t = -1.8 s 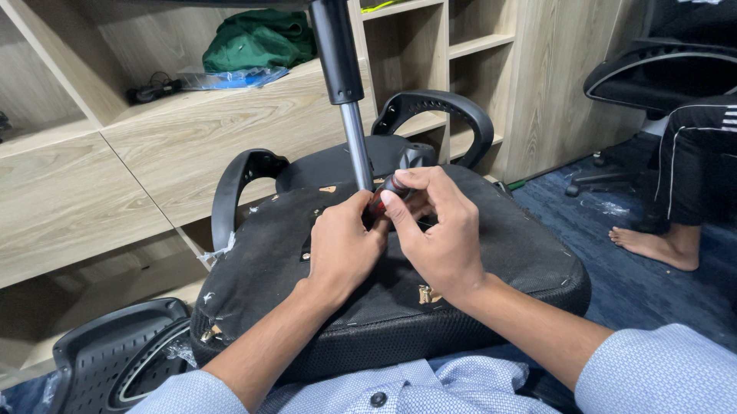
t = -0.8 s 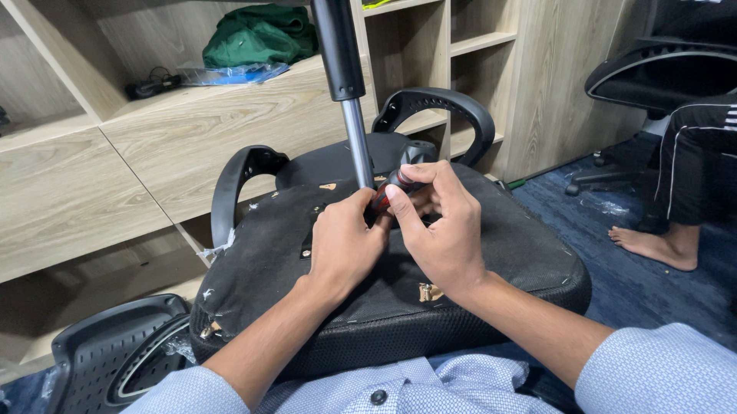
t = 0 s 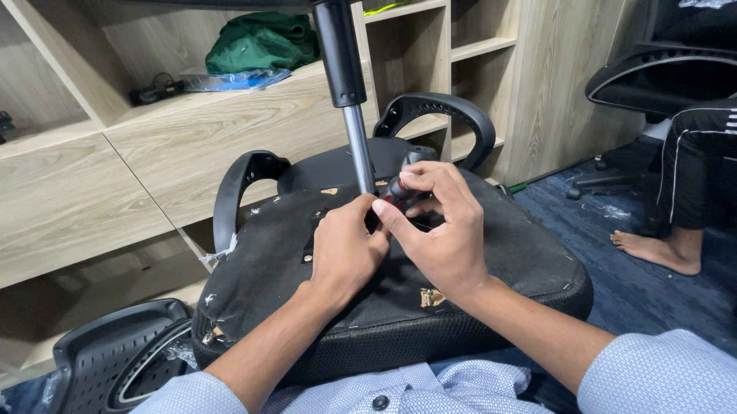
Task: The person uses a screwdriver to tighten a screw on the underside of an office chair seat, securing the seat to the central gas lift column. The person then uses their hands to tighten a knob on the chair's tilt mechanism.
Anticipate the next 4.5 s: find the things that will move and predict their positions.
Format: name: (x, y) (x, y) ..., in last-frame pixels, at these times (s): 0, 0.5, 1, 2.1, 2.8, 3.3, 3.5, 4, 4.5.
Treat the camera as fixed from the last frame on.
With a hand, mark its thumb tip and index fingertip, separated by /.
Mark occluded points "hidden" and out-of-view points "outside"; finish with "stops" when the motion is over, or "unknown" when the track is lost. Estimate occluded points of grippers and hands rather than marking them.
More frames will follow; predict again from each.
right hand: (384, 206)/(405, 182) (398, 197)/(407, 181) (396, 194)/(409, 179) (397, 196)/(404, 176) (396, 196)/(404, 177) (396, 196)/(403, 177) (395, 196)/(405, 177) (389, 200)/(401, 177) (399, 196)/(405, 171)

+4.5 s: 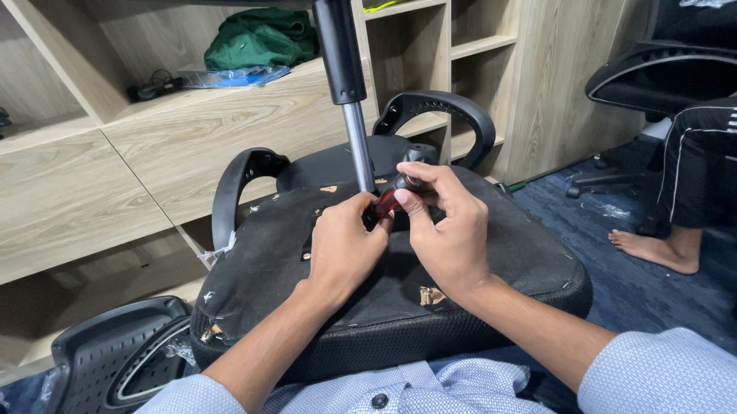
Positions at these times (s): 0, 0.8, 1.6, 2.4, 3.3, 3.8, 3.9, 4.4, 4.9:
red and black screwdriver: (387, 200) (386, 201) (386, 202) (367, 214) (360, 222) stops
left hand: (389, 214)/(379, 212) (390, 214)/(377, 215) (351, 237)/(350, 230) (350, 236)/(346, 232) (355, 253)/(350, 236) (354, 262)/(348, 236) (358, 267)/(351, 225) (358, 262)/(354, 227) (363, 257)/(356, 217)
right hand: (399, 193)/(405, 167) (395, 191)/(405, 179) (399, 189)/(404, 177) (378, 205)/(382, 193) (356, 231)/(369, 218) (365, 220)/(376, 204) (368, 214)/(376, 196) (379, 209)/(379, 188) (367, 217)/(374, 199)

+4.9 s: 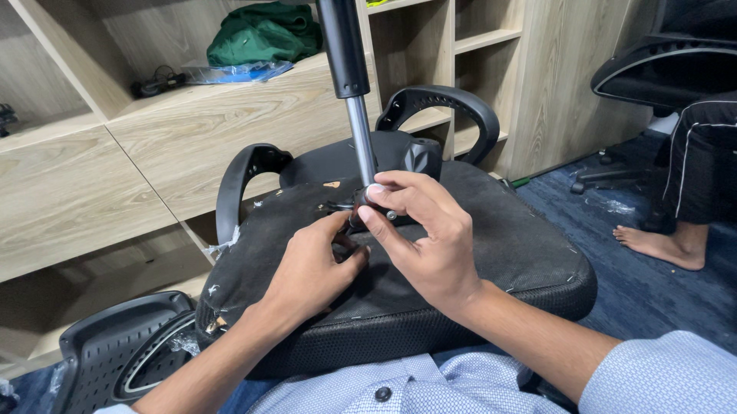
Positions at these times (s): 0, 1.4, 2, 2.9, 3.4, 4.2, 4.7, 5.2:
red and black screwdriver: (360, 214) (377, 250) (368, 226) (347, 230) (340, 219) (335, 239) stops
left hand: (364, 253)/(357, 214) (359, 266)/(363, 244) (350, 244)/(353, 235) (357, 245)/(355, 215) (355, 240)/(356, 218) (355, 249)/(353, 236) (351, 245)/(353, 233) (350, 248)/(349, 243)
right hand: (368, 212)/(374, 194) (342, 247)/(354, 243) (346, 243)/(371, 216) (358, 240)/(339, 202) (346, 240)/(347, 194) (339, 259)/(327, 220) (339, 260)/(336, 216) (337, 263)/(330, 223)

